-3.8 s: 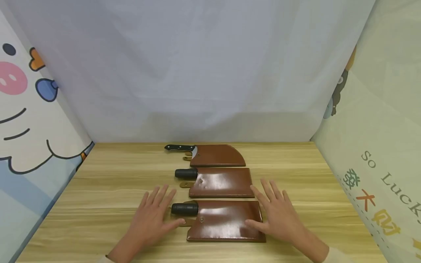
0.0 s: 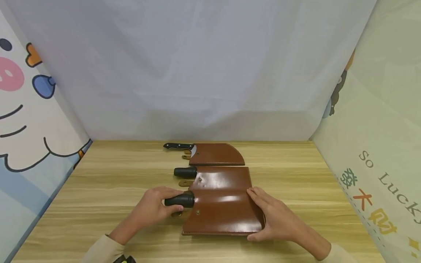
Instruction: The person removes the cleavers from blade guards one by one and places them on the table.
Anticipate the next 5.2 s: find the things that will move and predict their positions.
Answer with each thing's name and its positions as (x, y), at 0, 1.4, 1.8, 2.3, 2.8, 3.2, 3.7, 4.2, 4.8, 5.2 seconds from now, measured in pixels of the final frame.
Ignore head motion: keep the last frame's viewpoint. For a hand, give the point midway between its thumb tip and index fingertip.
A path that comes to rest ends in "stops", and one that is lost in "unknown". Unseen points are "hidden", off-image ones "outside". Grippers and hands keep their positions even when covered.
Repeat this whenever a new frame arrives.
large black-bladed cleaver: (186, 199) (180, 208) (179, 209) (178, 211) (176, 214) (175, 214) (173, 213) (167, 214) (159, 213) (156, 220)
large brown leather blade guard: (224, 213) (227, 216) (230, 216) (234, 215) (240, 216) (242, 216) (246, 214) (251, 214) (259, 215) (263, 219)
left hand: (184, 196) (167, 201) (163, 199) (160, 199) (154, 200) (153, 200) (148, 199) (141, 201) (132, 202) (129, 208)
right hand: (243, 207) (243, 210) (246, 210) (251, 210) (255, 211) (258, 212) (261, 210) (265, 210) (273, 211) (275, 216)

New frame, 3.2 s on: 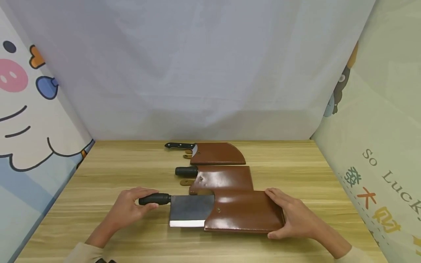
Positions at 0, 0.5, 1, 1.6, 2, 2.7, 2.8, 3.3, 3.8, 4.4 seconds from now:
large black-bladed cleaver: (181, 207) (179, 206) (173, 207) (166, 207) (163, 213) (163, 218) stops
large brown leather blade guard: (245, 211) (249, 210) (254, 209) (263, 210) (266, 215) (267, 220) stops
left hand: (160, 194) (155, 193) (148, 194) (140, 196) (137, 201) (139, 204) (139, 204) (141, 206) (145, 197) (165, 178)
right hand: (261, 207) (264, 206) (268, 206) (276, 207) (278, 212) (279, 215) (279, 215) (278, 217) (277, 210) (266, 188)

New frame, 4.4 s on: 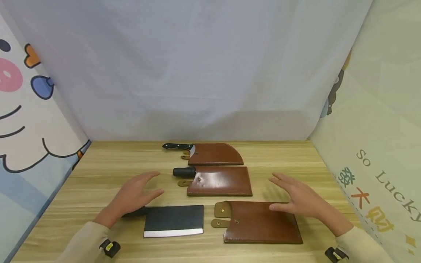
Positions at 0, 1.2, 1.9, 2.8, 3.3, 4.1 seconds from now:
left hand: (162, 178) (186, 171) (187, 170) (185, 167) (184, 168) (181, 169)
right hand: (263, 188) (232, 177) (230, 179) (232, 176) (235, 175) (236, 178)

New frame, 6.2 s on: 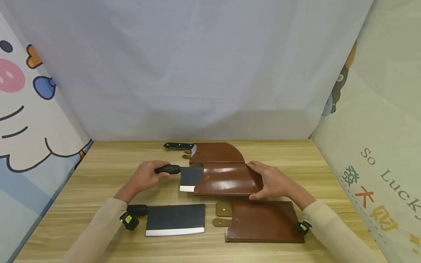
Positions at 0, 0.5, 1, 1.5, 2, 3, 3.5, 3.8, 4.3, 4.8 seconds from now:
smaller black-bladed cleaver: (185, 175) (183, 176) (181, 177) (179, 176) (176, 177) (170, 179) (169, 181) stops
rectangular brown leather blade guard: (230, 179) (233, 179) (235, 179) (239, 178) (245, 179) (256, 179) (256, 181) stops
left hand: (170, 167) (166, 167) (162, 167) (158, 166) (153, 167) (146, 170) (145, 171) (146, 172) (146, 174) (147, 175)
right hand: (243, 177) (246, 176) (249, 177) (252, 176) (256, 177) (267, 178) stops

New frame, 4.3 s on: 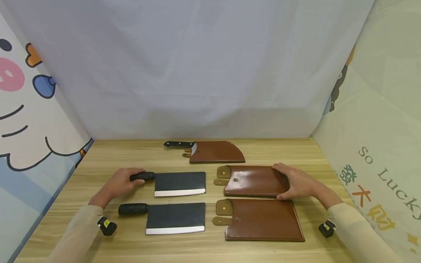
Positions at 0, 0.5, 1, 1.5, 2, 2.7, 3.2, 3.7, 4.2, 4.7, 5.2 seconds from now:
left hand: (146, 173) (147, 174) (150, 167) (160, 152) (168, 144) (173, 144) (173, 144) (173, 143) (175, 143) (176, 146) (175, 148)
right hand: (267, 178) (267, 178) (266, 169) (251, 156) (237, 150) (227, 149) (225, 152) (226, 150) (229, 149) (231, 154) (230, 156)

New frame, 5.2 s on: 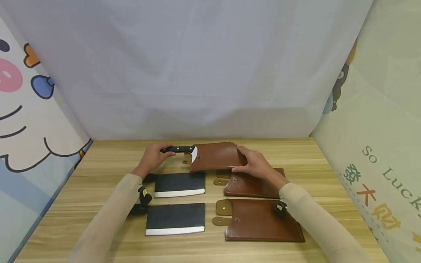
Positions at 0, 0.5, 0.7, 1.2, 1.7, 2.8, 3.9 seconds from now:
curved brown leather blade guard: (218, 156) (220, 156) (223, 156) (225, 156) (228, 155) (233, 153) (242, 152)
left hand: (174, 149) (172, 149) (170, 149) (167, 149) (166, 149) (163, 149) (157, 149)
right hand: (230, 156) (233, 157) (235, 156) (237, 156) (240, 155) (245, 153) (253, 153)

